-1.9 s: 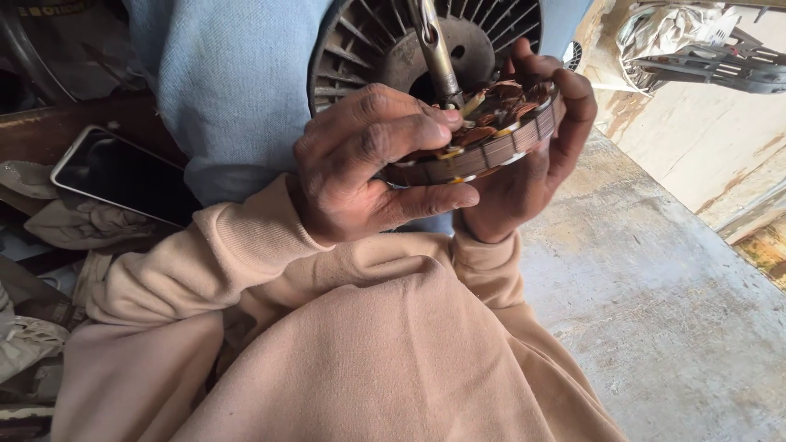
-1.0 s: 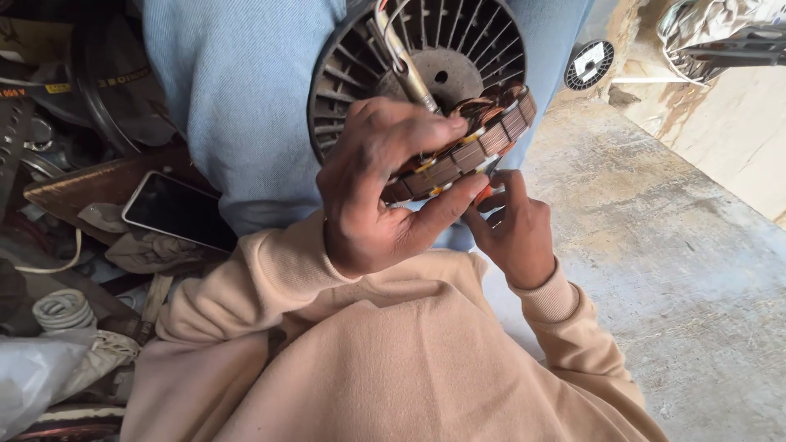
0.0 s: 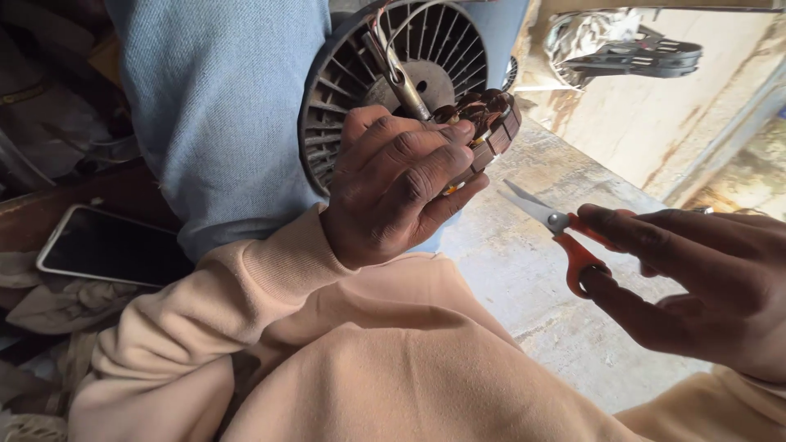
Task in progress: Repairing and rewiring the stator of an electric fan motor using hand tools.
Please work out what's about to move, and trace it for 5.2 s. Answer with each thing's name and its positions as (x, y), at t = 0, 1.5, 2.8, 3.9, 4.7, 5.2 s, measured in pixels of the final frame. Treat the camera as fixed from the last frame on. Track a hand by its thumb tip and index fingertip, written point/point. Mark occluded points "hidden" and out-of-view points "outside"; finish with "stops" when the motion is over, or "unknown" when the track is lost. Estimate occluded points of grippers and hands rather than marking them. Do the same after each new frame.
copper-wound motor stator with shaft: (457, 147) (457, 139) (470, 142) (476, 143) (481, 143) (459, 143)
orange-handled scissors: (567, 231) (560, 223) (573, 214) (568, 220) (549, 177) hidden
left hand: (479, 182)/(465, 155) (480, 178)/(470, 144) (485, 181)/(474, 150) (495, 185)/(475, 148) (496, 196)/(477, 153) (475, 195)/(457, 160)
right hand: (574, 269)/(579, 201) (575, 283)/(569, 203) (592, 269)/(589, 196) (579, 273)/(579, 209) (548, 211)/(550, 168) (486, 169)/(488, 155)

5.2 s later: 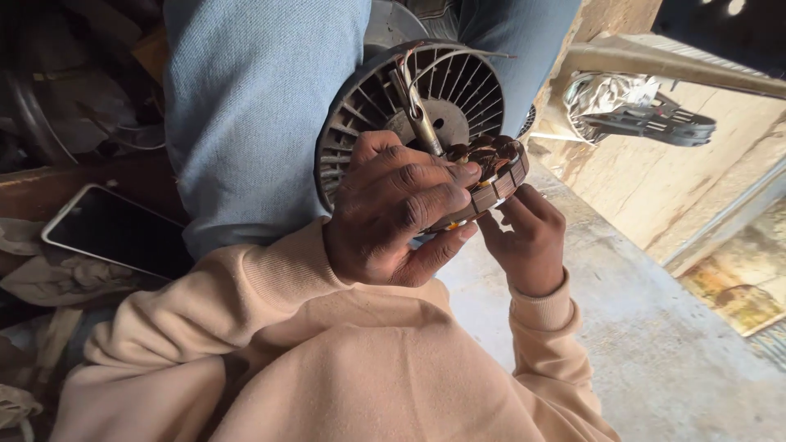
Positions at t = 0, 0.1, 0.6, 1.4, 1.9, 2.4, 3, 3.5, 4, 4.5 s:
copper-wound motor stator with shaft: (464, 182) (455, 185) (454, 179) (498, 192) (492, 183) (481, 181) (470, 168) (465, 167) (469, 164) (475, 164)
yellow tester screwdriver: hidden hidden hidden (599, 260) (595, 261) (630, 231) (613, 271) (584, 262) (636, 283) (633, 254)
left hand: (472, 230)/(460, 197) (471, 230)/(461, 198) (473, 232)/(462, 192) (495, 224)/(486, 196) (494, 220)/(486, 191) (494, 222)/(479, 189) (491, 216)/(474, 186) (486, 213)/(473, 187) (483, 211)/(471, 179) (489, 216)/(475, 170)
right hand: (486, 207)/(490, 195) (478, 209)/(482, 196) (463, 234)/(471, 225) (631, 293)/(641, 262) (626, 282)/(639, 257) (660, 247)/(672, 217) (629, 296)/(600, 264) (586, 317)/(572, 258) (650, 298)/(636, 252) (633, 297)/(654, 251)

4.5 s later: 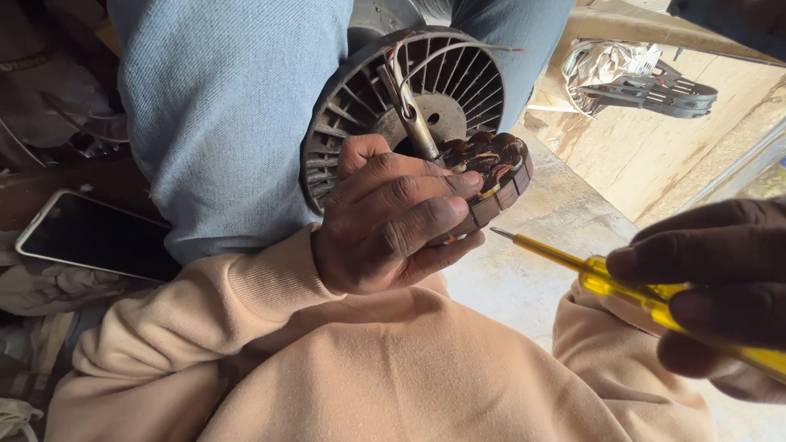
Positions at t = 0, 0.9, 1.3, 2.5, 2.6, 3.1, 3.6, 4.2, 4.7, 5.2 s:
copper-wound motor stator with shaft: (462, 188) (483, 194) (488, 193) (492, 203) (485, 204) (463, 211) (455, 206) (451, 217) stops
yellow tester screwdriver: (639, 295) (653, 236) (649, 222) (630, 219) (623, 230) (642, 254) (650, 294) (565, 354) (549, 369) (554, 365)
left hand: (477, 240)/(459, 207) (489, 244)/(476, 218) (493, 244)/(485, 223) (499, 259)/(484, 241) (500, 259)/(478, 242) (481, 257)/(476, 242) stops
right hand: (634, 340)/(664, 298) (692, 271)/(682, 235) (704, 236)/(702, 219) (722, 219)/(713, 209) (724, 225)/(719, 215) (708, 276)/(703, 253) (680, 325)/(684, 304) (553, 376)/(576, 332) (527, 365)/(574, 334) (545, 384)/(586, 339)

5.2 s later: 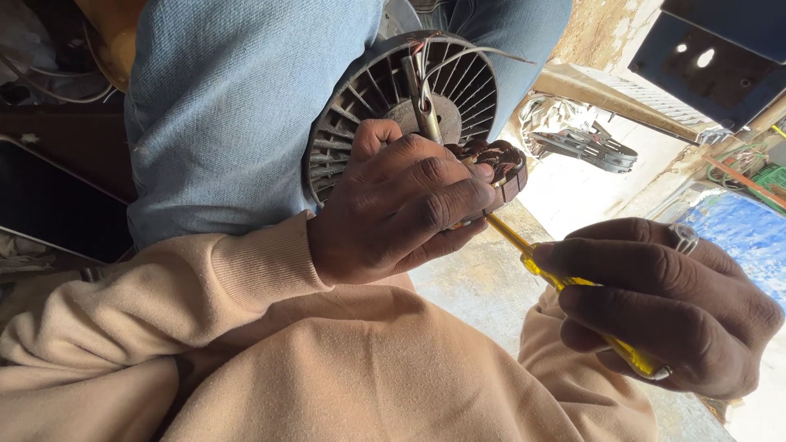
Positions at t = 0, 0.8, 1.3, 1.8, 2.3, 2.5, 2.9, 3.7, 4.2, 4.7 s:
copper-wound motor stator with shaft: (457, 187) (462, 178) (473, 183) (508, 189) (545, 210) (541, 206) (524, 223) (469, 208) (477, 183) (465, 168)
yellow tester screwdriver: (572, 292) (635, 271) (643, 277) (656, 240) (507, 153) (501, 156) (476, 139) (467, 141) stops
left hand: (480, 224)/(490, 194) (479, 226)/(489, 200) (483, 229)/(494, 202) (491, 258)/(485, 187) (545, 260)/(492, 126) (551, 258)/(497, 134) (494, 289)/(528, 197) (464, 279)/(455, 124) (482, 261)/(444, 114) (478, 235)/(428, 96)
right hand: (555, 322)/(592, 277) (635, 318)/(657, 266) (646, 331)/(674, 272) (672, 268)/(677, 241) (524, 176)/(539, 186) (519, 180)/(538, 185) (504, 178)/(519, 183) (508, 246)/(525, 240) (502, 232)/(530, 222) (506, 226)/(523, 221)

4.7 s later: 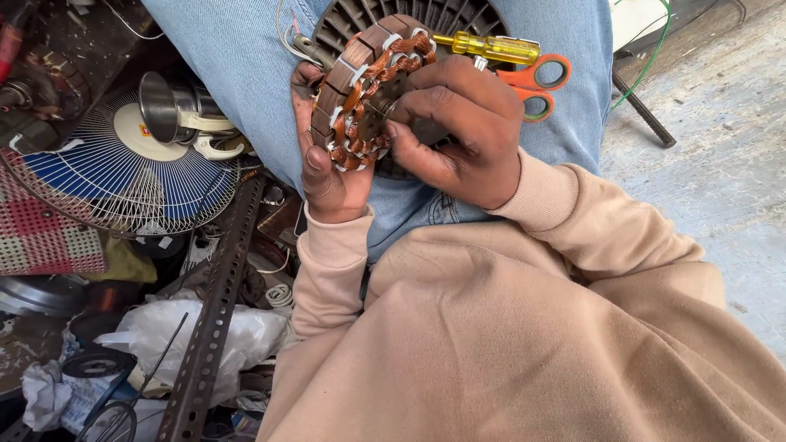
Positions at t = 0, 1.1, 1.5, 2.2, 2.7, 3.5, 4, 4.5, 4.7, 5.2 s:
copper-wound motor stator with shaft: (371, 93) (375, 92) (364, 98) (399, 140) (394, 136) (374, 129) (358, 137) (365, 130) (366, 138) (346, 134)
left hand: (318, 158)/(311, 72) (321, 163)/(315, 71) (326, 166)/(308, 68) (407, 227)/(343, 134) (406, 222)/(358, 163) (395, 210)/(307, 105) (375, 216)/(294, 114) (396, 218)/(300, 107) (391, 216)/(307, 113) (332, 195)/(291, 80)
right hand: (392, 128)/(403, 112) (381, 131)/(398, 102) (414, 166)/(415, 154) (467, 171)/(473, 105) (471, 152)/(472, 100) (441, 149)/(454, 49) (425, 157)/(435, 42) (434, 158)/(447, 52) (434, 165)/(444, 55) (392, 144)/(423, 45)

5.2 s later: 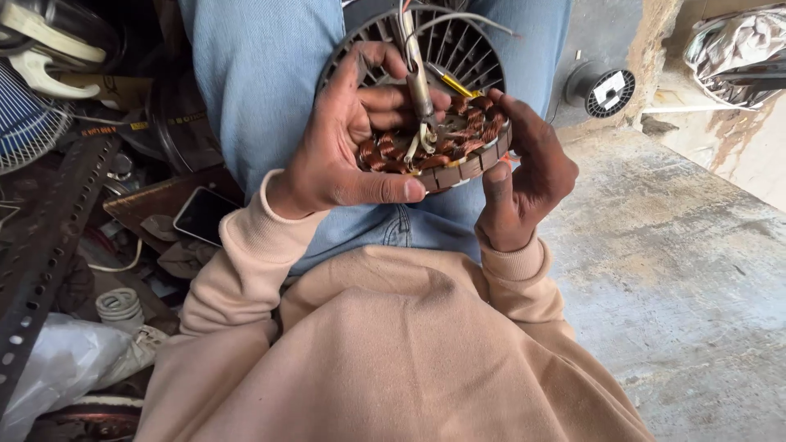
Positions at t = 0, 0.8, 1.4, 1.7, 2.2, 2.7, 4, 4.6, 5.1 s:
copper-wound motor stator with shaft: (435, 145) (428, 116) (392, 128) (372, 139) (391, 125) (405, 121) (449, 81) (439, 94) (432, 96)
left hand: (415, 195)/(395, 78) (375, 141)/(363, 76) (380, 93)/(392, 60) (379, 88)/(375, 24) (401, 96)/(393, 59) (408, 85)/(418, 70) outside outside outside
right hand: (492, 167)/(508, 102) (474, 130)/(490, 73) (470, 71)/(464, 35) (395, 86)/(405, 95) (417, 36)/(425, 61) (523, 27)/(497, 7) (533, 89)/(532, 75) (526, 84)/(527, 78) (512, 75)/(516, 67)

